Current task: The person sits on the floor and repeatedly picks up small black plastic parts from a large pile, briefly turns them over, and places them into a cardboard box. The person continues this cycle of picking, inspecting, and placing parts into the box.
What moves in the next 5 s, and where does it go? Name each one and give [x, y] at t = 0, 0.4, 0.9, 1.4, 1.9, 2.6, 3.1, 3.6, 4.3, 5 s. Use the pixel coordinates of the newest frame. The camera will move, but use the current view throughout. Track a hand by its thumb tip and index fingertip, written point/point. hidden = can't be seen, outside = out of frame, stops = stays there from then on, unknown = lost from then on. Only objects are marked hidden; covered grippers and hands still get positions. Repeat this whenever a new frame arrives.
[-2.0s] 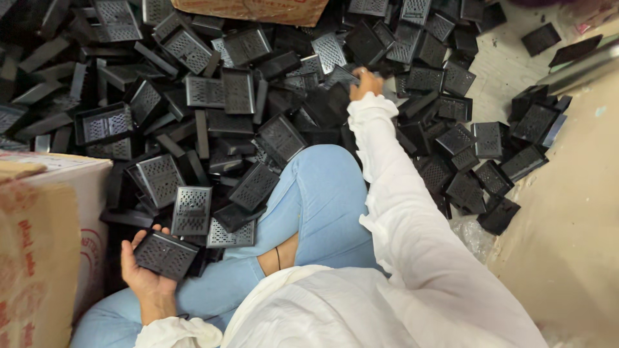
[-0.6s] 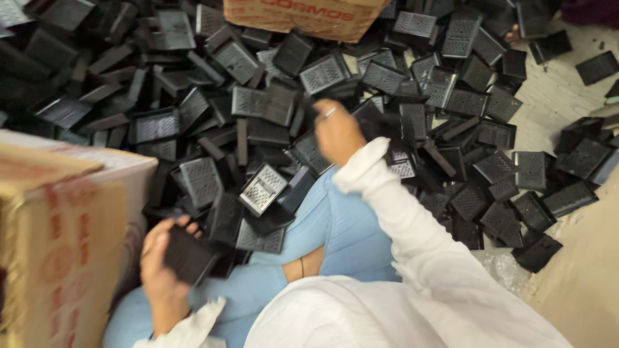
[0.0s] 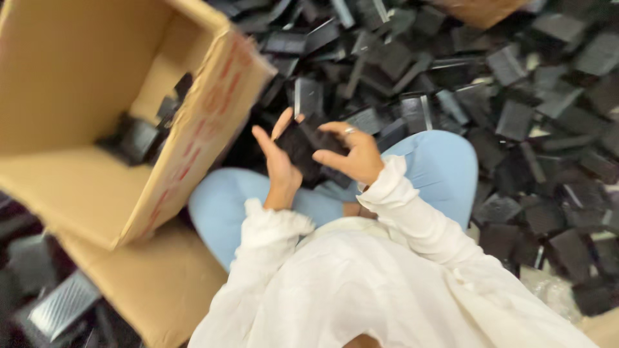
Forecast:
white and brown plast-india cardboard box: [126, 106] [126, 106] [126, 106] [126, 106] [126, 106] [152, 82] [6, 209] outside [117, 23] outside
brown Cosmos cardboard box: [479, 12] [479, 12] [479, 12] [479, 12] [479, 12] [479, 12] [479, 12] [479, 12] [479, 12] outside
black perforated plastic part: [295, 147] [301, 141] [286, 154] [295, 141] [169, 75] hidden hidden hidden hidden hidden
black perforated plastic part: [324, 150] [309, 146] [291, 157] [297, 144] [167, 78] hidden hidden hidden hidden hidden
left hand: [258, 132]/[292, 113] [267, 129]/[295, 111] [274, 139]/[277, 112] [299, 162]/[295, 146] [204, 113]/[167, 114] [86, 102]/[50, 134] outside outside [13, 158]/[28, 104] [108, 68]/[123, 29]
right hand: [318, 161]/[321, 134] [304, 171]/[309, 141] [315, 156]/[306, 142] [319, 149]/[315, 128] [307, 138]/[300, 120] [242, 134]/[245, 116] [267, 148]/[264, 131] [292, 148]/[289, 136] [370, 33]/[379, 8] outside

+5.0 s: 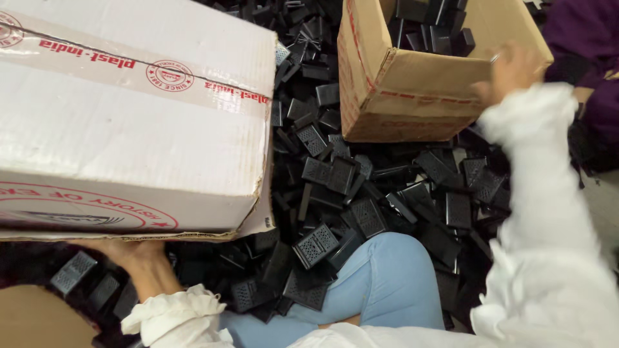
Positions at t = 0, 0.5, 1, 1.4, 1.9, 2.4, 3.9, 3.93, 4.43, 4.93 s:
white and brown plast-india cardboard box: [131, 121] [187, 72] [299, 127] [282, 140] [281, 122] [278, 128] [272, 99] [270, 100] [173, 118] [158, 107]
brown Cosmos cardboard box: [435, 68] [434, 79] [434, 79] [434, 79] [434, 79] [434, 79] [434, 79] [434, 79] [434, 79] [456, 79]
left hand: [68, 242]/[88, 197] [126, 74]/[145, 71] [123, 248]/[127, 248] outside outside outside/[134, 332] [231, 164]/[186, 138] [236, 162]/[189, 134] [180, 206]/[192, 189] [156, 189]/[168, 172]
right hand: [470, 92]/[487, 67] [292, 100]/[284, 90] [332, 117]/[321, 121] [324, 138]/[310, 138] [323, 147]/[310, 144] [321, 148]/[306, 145] [329, 129]/[306, 111] [329, 132]/[307, 114] [303, 173]/[309, 167] [474, 78]/[504, 44]

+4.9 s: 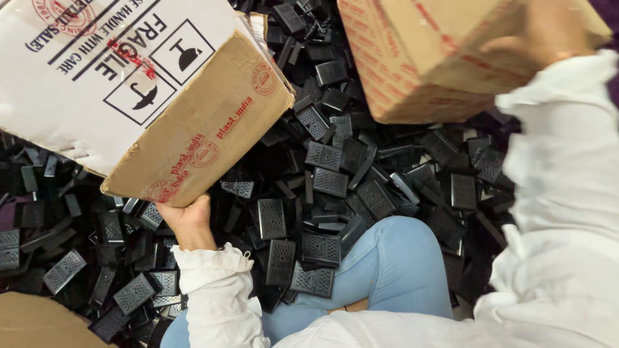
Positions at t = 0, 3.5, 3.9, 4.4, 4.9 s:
white and brown plast-india cardboard box: [145, 92] [419, 42] [494, 59] [441, 29] [292, 26]
left hand: [151, 181]/[163, 163] [368, 66]/[384, 27] [421, 115]/[453, 78] [353, 101]/[342, 47] [37, 27]/outside
right hand: [485, 56]/[518, 18] [460, 42]/[455, 10] [538, 170]/[519, 160] [426, 89]/[445, 33] [251, 69]/[267, 30]

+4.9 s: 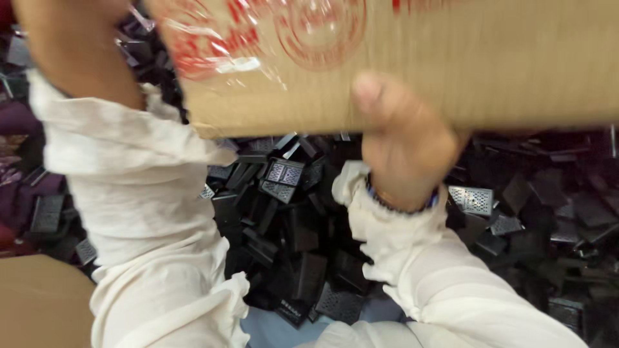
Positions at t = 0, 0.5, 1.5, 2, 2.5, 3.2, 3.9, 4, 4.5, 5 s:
white and brown plast-india cardboard box: [387, 58] [214, 33] [394, 141] [508, 187] [276, 148] [277, 143] [267, 141] [261, 145] [250, 164] [250, 160]
left hand: [139, 23]/outside [213, 40]/[186, 19] [305, 83]/[291, 76] unknown
right hand: [374, 98]/[402, 65] outside [433, 179]/[429, 164] outside unknown

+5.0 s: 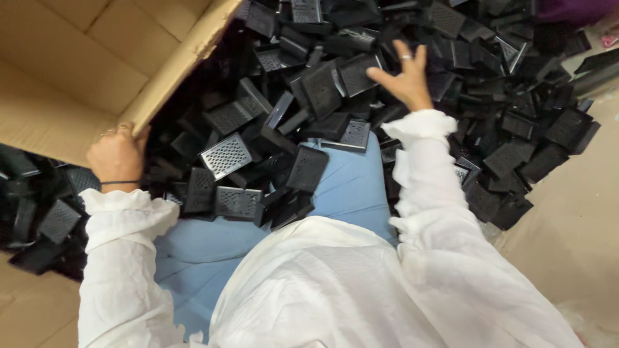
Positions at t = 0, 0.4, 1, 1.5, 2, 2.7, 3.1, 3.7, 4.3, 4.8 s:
white and brown plast-india cardboard box: [97, 68] [112, 56] [125, 63] [108, 78] [100, 97] [95, 128] stops
black perforated plastic part: hidden hidden hidden hidden hidden [201, 205] [201, 205] [201, 205] [230, 206] [244, 204]
left hand: [146, 129]/[130, 130] [129, 126]/[111, 125] [211, 165]/[183, 140] [162, 120]/[158, 105] [178, 86]/[178, 72] [292, 210]/[273, 168] [275, 191]/[241, 147] [296, 223]/[291, 220] [225, 191]/[216, 183] [224, 147]/[205, 141]
right hand: [375, 73]/[400, 41] [309, 111]/[311, 72] [391, 58]/[381, 25] [350, 60]/[350, 47] [286, 70]/[281, 52] [313, 150]/[305, 134] [264, 101]/[250, 80] [293, 121]/[288, 107] [279, 115]/[275, 99] [317, 122]/[319, 105]

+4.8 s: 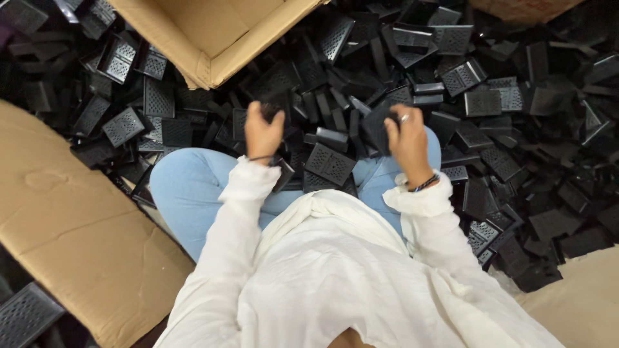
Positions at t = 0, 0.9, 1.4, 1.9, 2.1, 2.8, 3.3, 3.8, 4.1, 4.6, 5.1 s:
white and brown plast-india cardboard box: [213, 34] [213, 34] [213, 34] [213, 34] [213, 34] outside outside [76, 66] [79, 90] [80, 114] [80, 114]
black perforated plastic part: [271, 111] [280, 158] [291, 162] [278, 151] [284, 142] [232, 28] hidden hidden hidden hidden hidden
black perforated plastic part: [381, 128] [330, 157] [298, 160] [284, 152] [287, 143] [232, 28] hidden hidden hidden hidden hidden
left hand: [283, 115]/[268, 103] [232, 134]/[264, 124] [265, 145]/[282, 131] [268, 141]/[267, 123] [299, 163]/[288, 146] [236, 73]/[236, 60] [127, 41]/[112, 35] [75, 171]/[51, 160] [99, 180]/[75, 165] [158, 220]/[174, 214] [165, 168]/[137, 182]
right hand: [383, 123]/[392, 106] [329, 175]/[333, 137] [290, 178]/[295, 140] [307, 160]/[298, 148] [310, 154]/[303, 142] [276, 30]/[285, 29] outside [193, 130]/[190, 91] [293, 131]/[293, 111] [329, 145]/[330, 133] [276, 188]/[265, 165]

